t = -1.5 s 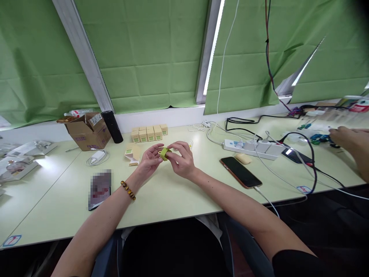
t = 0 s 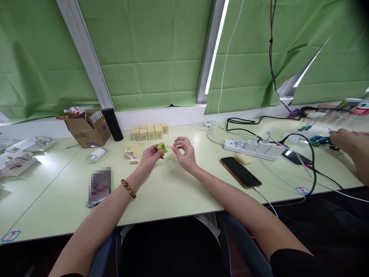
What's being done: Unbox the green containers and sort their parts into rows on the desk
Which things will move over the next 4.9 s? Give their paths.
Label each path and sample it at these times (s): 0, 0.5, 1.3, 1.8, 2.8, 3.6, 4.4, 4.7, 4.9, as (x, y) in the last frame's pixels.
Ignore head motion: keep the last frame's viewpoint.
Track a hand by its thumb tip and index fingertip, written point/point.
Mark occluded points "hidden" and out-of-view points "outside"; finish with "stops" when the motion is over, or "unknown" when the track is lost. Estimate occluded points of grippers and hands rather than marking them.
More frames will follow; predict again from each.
green container: (162, 148) (153, 143) (147, 142) (148, 143) (149, 141) (148, 141) (151, 149) stops
small yellow-green ring: (172, 147) (178, 136) hidden hidden (163, 149) stops
left hand: (163, 149)/(163, 146) (155, 146)/(150, 140) (150, 145)/(142, 141) (152, 148)/(143, 142) (147, 142)/(146, 145) (149, 145)/(148, 148) (152, 151)/(148, 155) stops
right hand: (172, 147)/(173, 148) (180, 138)/(181, 139) (168, 148)/(165, 150) (167, 149)/(165, 151) (162, 168)/(160, 166) stops

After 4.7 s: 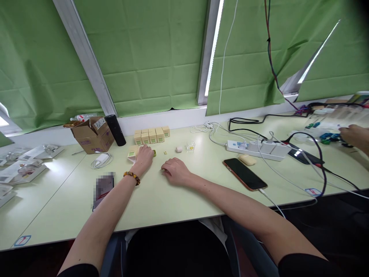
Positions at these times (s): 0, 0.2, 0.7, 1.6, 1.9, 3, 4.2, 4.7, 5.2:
small yellow carton: (166, 132) (166, 132) (166, 132) (166, 132) (166, 132) (166, 133) (167, 157) (163, 157) (166, 158)
left hand: (154, 156)/(151, 160) (154, 156)/(151, 160) (149, 139)/(150, 142) (166, 173)/(162, 177) (166, 174)/(163, 178) (167, 174)/(163, 177) (161, 155)/(172, 157) (161, 161)/(160, 152) (159, 162)/(162, 160)
right hand: (164, 172)/(163, 172) (165, 172)/(163, 172) (165, 172)/(163, 172) (173, 150)/(170, 150) (176, 133)/(172, 129) (170, 135)/(166, 128) (176, 148)/(176, 149) (176, 151)/(176, 149) (175, 161)/(171, 152)

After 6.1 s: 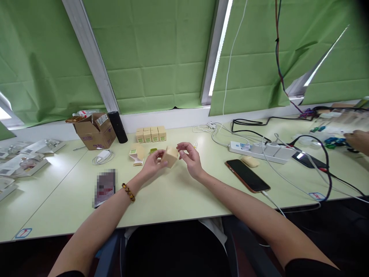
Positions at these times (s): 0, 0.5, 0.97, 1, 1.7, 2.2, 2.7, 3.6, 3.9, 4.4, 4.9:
small yellow carton: (170, 157) (167, 159) (169, 159) (169, 159) (169, 160) (170, 156) (165, 155) (162, 152) (160, 146) (156, 142) (158, 142)
green container: hidden hidden hidden hidden hidden hidden (167, 155) (176, 150) (180, 151) (174, 163) (175, 165)
clear plastic cover: hidden hidden hidden hidden hidden hidden hidden (176, 152) (178, 153) (173, 167) (174, 169)
left hand: (168, 160)/(167, 153) (164, 163)/(167, 155) (162, 163)/(169, 155) (162, 163)/(170, 155) (162, 166)/(166, 154) (165, 164)/(169, 151) (163, 162)/(165, 145) (158, 159)/(164, 144) (155, 155)/(156, 140) (157, 153)/(147, 140) (153, 147)/(157, 142)
right hand: (180, 151)/(178, 147) (174, 160)/(174, 149) (174, 164)/(172, 149) (174, 164)/(172, 149) (177, 152)/(181, 144) (180, 153)/(175, 147) (175, 158)/(171, 157) (180, 144)/(184, 148) (182, 144)/(184, 146) (175, 159)/(176, 161) (174, 155)/(174, 155)

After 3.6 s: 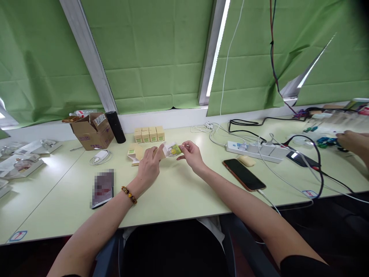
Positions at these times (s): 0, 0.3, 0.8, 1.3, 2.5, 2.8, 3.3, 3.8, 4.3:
small yellow carton: (160, 152) (159, 146) (155, 142) (157, 142) (169, 149) (169, 149) (171, 149) (169, 152) (169, 156)
green container: (175, 150) (178, 151) (172, 163) stops
clear plastic cover: (174, 152) (177, 152) (172, 166) stops
left hand: (156, 159)/(163, 144) (153, 155)/(154, 140) (155, 153)/(145, 140) (152, 147)/(155, 142) (166, 158)/(160, 145) (167, 159)/(161, 145) (169, 166)/(163, 149) (165, 158)/(166, 150) (175, 167)/(166, 149)
right hand: (178, 144)/(182, 148) (180, 143)/(182, 146) (173, 159)/(174, 160) (173, 155)/(172, 155) (172, 150)/(173, 150) (171, 151)/(173, 150) (175, 146)/(175, 151) (173, 149)/(173, 149) (171, 152)/(172, 149)

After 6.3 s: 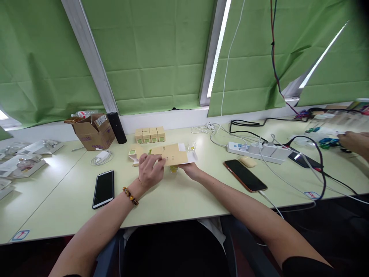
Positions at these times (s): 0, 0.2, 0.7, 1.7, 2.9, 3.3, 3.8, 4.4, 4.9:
small yellow carton: (173, 155) (150, 137) (118, 151) (126, 154) stops
green container: (174, 168) (174, 168) (174, 168) (174, 168) (170, 161) (167, 159) (165, 161) (166, 156) (166, 155)
clear plastic cover: (174, 170) (174, 170) (174, 170) (174, 170) (170, 164) (167, 162) (167, 162) (171, 155) (171, 156)
left hand: (164, 162)/(162, 162) (146, 145)/(142, 146) (117, 152)/(113, 152) (121, 150)/(117, 154) (166, 161)/(168, 158) (164, 155)/(164, 156) (164, 156)/(163, 157) (169, 163)/(166, 150) (169, 163)/(167, 151)
right hand: (171, 162)/(169, 158) (172, 156)/(168, 152) (174, 152)/(171, 151) (175, 152)/(172, 150) (166, 169)/(167, 160) (166, 167)/(168, 155) (166, 167)/(168, 153) (172, 165)/(176, 152) (171, 166)/(175, 152)

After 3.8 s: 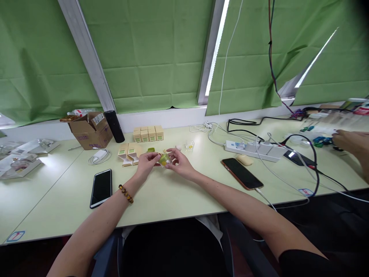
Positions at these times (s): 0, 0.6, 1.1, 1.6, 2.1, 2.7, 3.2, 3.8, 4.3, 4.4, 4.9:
green container: (163, 159) (164, 154) (165, 154) (167, 152) (150, 150) (154, 155) stops
clear plastic cover: (165, 161) (170, 154) (170, 155) (171, 155) (168, 155) (174, 148) (174, 157) (184, 138) (198, 144) (198, 144) (195, 144)
left hand: (163, 155)/(162, 156) (167, 162)/(164, 149) (167, 162)/(166, 150) (163, 155)/(162, 151) (147, 145)/(146, 150) (151, 154)/(152, 154) stops
right hand: (165, 166)/(167, 152) (170, 164)/(174, 151) (169, 164)/(174, 151) (169, 158)/(169, 149) (170, 155)/(169, 152) (175, 152)/(176, 141) (175, 163)/(177, 162) (187, 138)/(188, 140) (204, 146)/(201, 144) (203, 148)/(200, 146) (200, 147)/(195, 146)

